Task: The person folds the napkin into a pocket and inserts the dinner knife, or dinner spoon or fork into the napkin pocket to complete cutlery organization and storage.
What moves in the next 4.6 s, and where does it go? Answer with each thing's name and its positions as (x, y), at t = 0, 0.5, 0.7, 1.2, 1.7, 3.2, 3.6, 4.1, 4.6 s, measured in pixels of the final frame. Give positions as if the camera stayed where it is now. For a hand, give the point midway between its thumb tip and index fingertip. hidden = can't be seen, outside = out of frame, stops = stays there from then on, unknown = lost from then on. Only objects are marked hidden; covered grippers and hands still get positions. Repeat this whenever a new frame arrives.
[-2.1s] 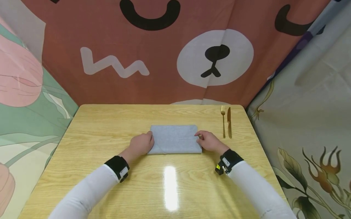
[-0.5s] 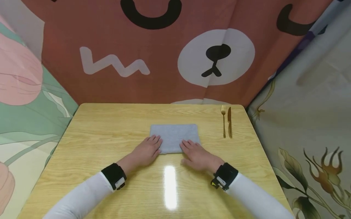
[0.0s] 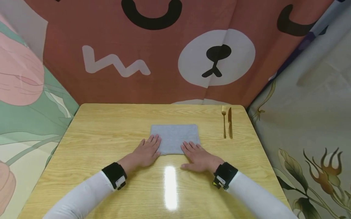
left hand: (162, 146) (163, 147) (163, 148) (163, 148) (159, 136) (156, 130) (156, 131) (155, 130) (155, 126)

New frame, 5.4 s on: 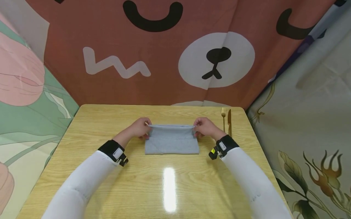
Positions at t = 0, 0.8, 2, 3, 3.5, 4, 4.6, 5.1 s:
gray-blue cloth napkin: (172, 140) (172, 145) stops
left hand: (153, 128) (151, 138) (150, 154) (149, 155) (148, 156) (149, 154) (150, 152) (152, 153)
right hand: (195, 128) (197, 137) (197, 154) (198, 157) (196, 156) (169, 149) (153, 152) (154, 144)

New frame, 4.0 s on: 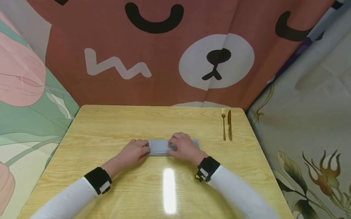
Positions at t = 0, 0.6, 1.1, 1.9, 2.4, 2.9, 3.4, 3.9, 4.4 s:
left hand: (150, 155) (150, 153) (152, 153) (155, 151) (152, 150) (151, 151) (151, 151) (151, 149) (153, 148)
right hand: (170, 149) (154, 152) (155, 145) (158, 136) (154, 143) (153, 149) (154, 151) (153, 150) (157, 153)

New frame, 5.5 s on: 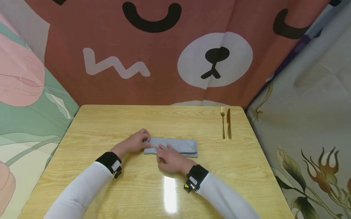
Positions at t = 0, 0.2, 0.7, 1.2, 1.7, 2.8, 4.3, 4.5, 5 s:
gray-blue cloth napkin: (171, 145) (171, 146) (171, 146) (170, 146) (169, 147) (171, 146) (171, 147) (171, 147) (172, 135)
left hand: (151, 145) (151, 144) (152, 143) (163, 141) (165, 140) (159, 142) (153, 144) (154, 144) (153, 136)
right hand: (162, 164) (164, 169) (166, 170) (165, 150) (171, 150) (179, 152) (191, 147) (192, 147) (193, 135)

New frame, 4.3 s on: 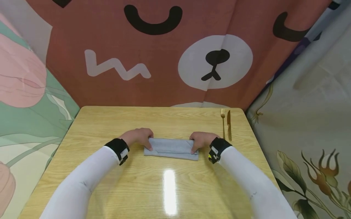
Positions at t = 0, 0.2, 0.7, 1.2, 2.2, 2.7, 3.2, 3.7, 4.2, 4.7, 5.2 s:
gray-blue cloth napkin: (172, 148) (172, 148) (173, 136) (172, 133) (171, 145) (171, 146) (171, 146) (171, 145) (171, 146) (170, 144) (170, 143)
left hand: (153, 145) (154, 146) (154, 137) (153, 136) (150, 147) (147, 149) (152, 146) (152, 145) (153, 156) (159, 167) (172, 167)
right hand: (191, 148) (192, 148) (194, 137) (194, 133) (196, 149) (195, 154) (192, 158) (192, 158) (195, 143) (184, 131) (178, 128)

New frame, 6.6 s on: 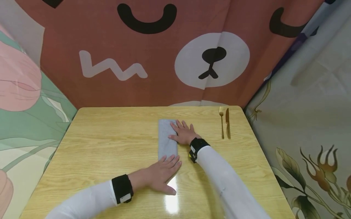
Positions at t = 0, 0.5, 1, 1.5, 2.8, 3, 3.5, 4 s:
gold fork: (222, 122) (222, 122) (222, 122) (222, 122) (220, 124) (220, 124) (217, 121) (197, 111)
right hand: (171, 129) (172, 131) (206, 115) (225, 117) (223, 126) (222, 128) (219, 121) (198, 112)

